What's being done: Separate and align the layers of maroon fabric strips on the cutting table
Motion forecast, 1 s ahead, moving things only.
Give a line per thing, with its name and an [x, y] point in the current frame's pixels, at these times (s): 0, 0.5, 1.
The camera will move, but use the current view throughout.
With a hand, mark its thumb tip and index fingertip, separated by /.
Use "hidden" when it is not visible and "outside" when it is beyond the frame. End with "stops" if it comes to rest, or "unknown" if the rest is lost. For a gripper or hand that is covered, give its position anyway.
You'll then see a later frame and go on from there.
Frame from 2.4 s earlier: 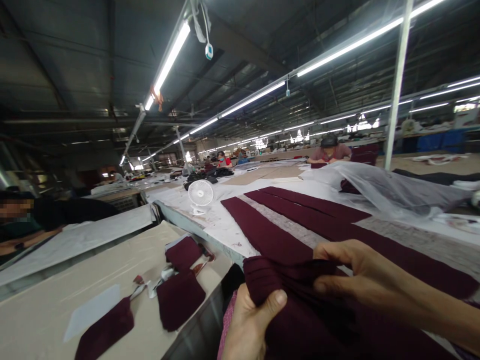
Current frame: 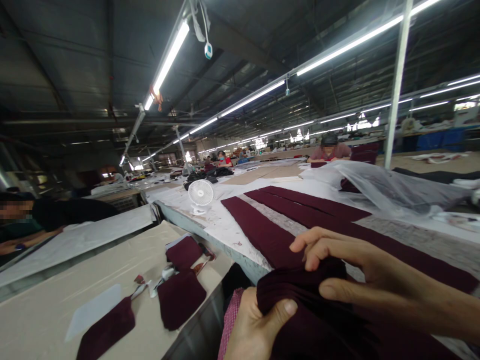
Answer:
stack of small maroon fabric pieces: [309, 308] [294, 300] [283, 284]
right hand: [316, 286]/[312, 279] [315, 281]/[324, 293] unknown

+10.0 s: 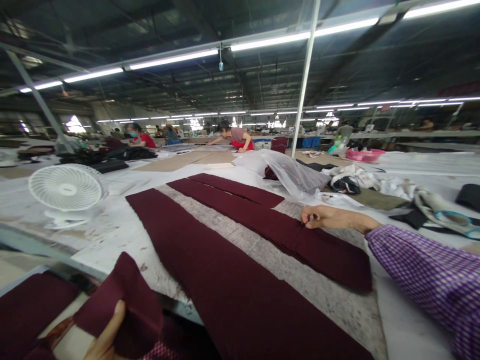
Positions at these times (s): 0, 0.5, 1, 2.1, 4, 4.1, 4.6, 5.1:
stack of small maroon fabric pieces: [124, 298] [122, 299] [122, 297] [124, 298] [137, 359] outside outside outside
left hand: [115, 298]/[134, 276] [115, 298]/[131, 278] [113, 296]/[133, 273] [130, 298]/[130, 286] outside/[114, 330] outside/[114, 337] outside/[133, 353] outside/[149, 356]
right hand: [305, 226]/[305, 225] [324, 235]/[324, 233] [326, 239]/[326, 236] [313, 257]/[301, 237] unknown

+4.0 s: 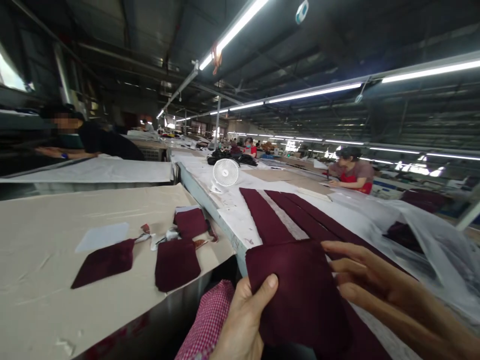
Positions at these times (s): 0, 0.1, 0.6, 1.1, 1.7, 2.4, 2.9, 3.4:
stack of small maroon fabric pieces: [296, 295] [300, 300] [320, 321] [329, 336] [326, 332] [331, 333] [333, 334] [323, 326]
left hand: [274, 273]/[277, 268] [279, 278]/[279, 272] [305, 304]/[299, 289] [315, 314]/[306, 299] [309, 307]/[302, 296] [317, 310]/[309, 299] [317, 314]/[311, 299] [305, 310]/[302, 301]

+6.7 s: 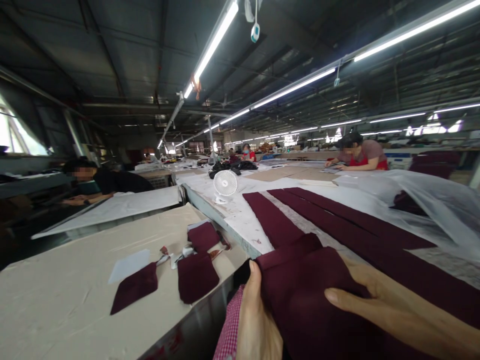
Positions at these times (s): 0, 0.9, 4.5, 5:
left hand: [249, 260]/[256, 248] [288, 277]/[289, 269] [288, 277]/[281, 259] [286, 274]/[284, 265]
right hand: [323, 287]/[319, 293] [324, 276]/[313, 256] [325, 275]/[333, 279] [320, 271]/[322, 278]

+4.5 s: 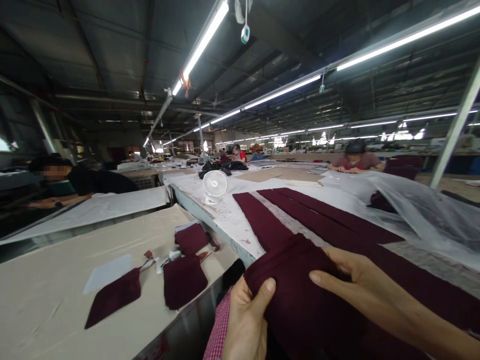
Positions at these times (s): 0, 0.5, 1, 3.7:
right hand: [308, 271]/[316, 275] [303, 269]/[306, 275] [302, 272]/[314, 282] [304, 293]/[303, 289]

